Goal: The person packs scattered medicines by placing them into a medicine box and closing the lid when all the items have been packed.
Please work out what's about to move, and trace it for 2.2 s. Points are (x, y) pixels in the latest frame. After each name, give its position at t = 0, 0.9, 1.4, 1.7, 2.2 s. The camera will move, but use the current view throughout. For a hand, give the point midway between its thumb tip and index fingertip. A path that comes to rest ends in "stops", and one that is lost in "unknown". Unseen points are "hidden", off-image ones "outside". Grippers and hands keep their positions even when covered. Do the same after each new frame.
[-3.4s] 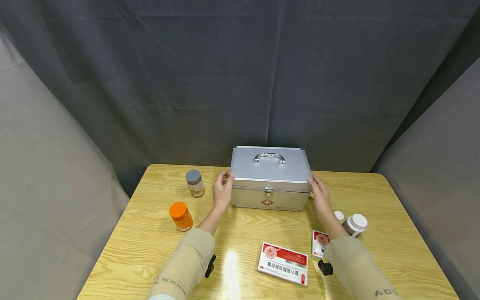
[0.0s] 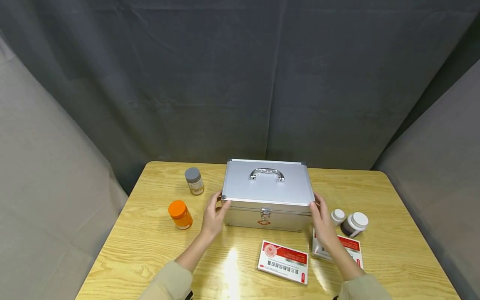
right hand: (318, 196) (309, 201) (309, 202) (309, 201) (311, 190)

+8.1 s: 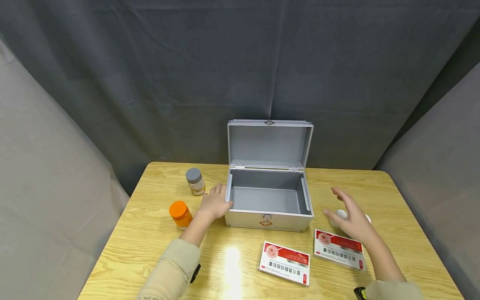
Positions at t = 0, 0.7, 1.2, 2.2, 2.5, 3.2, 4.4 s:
red and white medicine carton: (339, 249) (339, 249) (338, 249) (338, 249) (339, 248) (341, 240) (312, 191)
right hand: (332, 198) (339, 238) (339, 244) (338, 245) (337, 244) (342, 237) (317, 189)

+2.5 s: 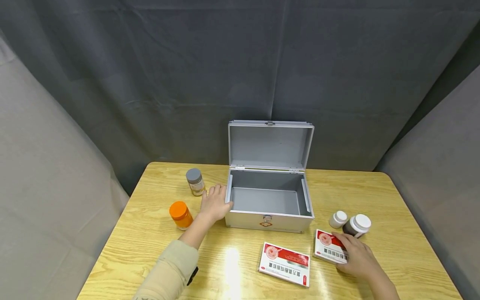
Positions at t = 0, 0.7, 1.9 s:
red and white medicine carton: (339, 249) (341, 241) (312, 192)
right hand: (337, 246) (343, 238) (318, 190)

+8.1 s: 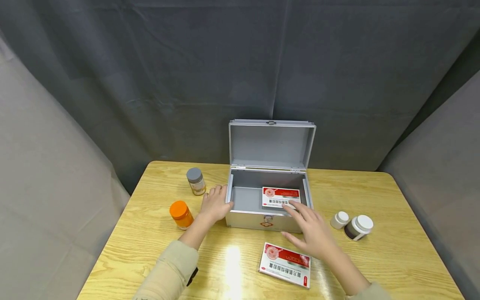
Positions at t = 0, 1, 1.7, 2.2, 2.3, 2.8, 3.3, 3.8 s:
red and white medicine carton: (285, 265) (285, 265) (285, 265) (286, 261) (285, 259) (284, 242) (288, 217) (288, 197)
right hand: (288, 218) (284, 261) (286, 262) (286, 258) (286, 256) (288, 241) (293, 217) (294, 198)

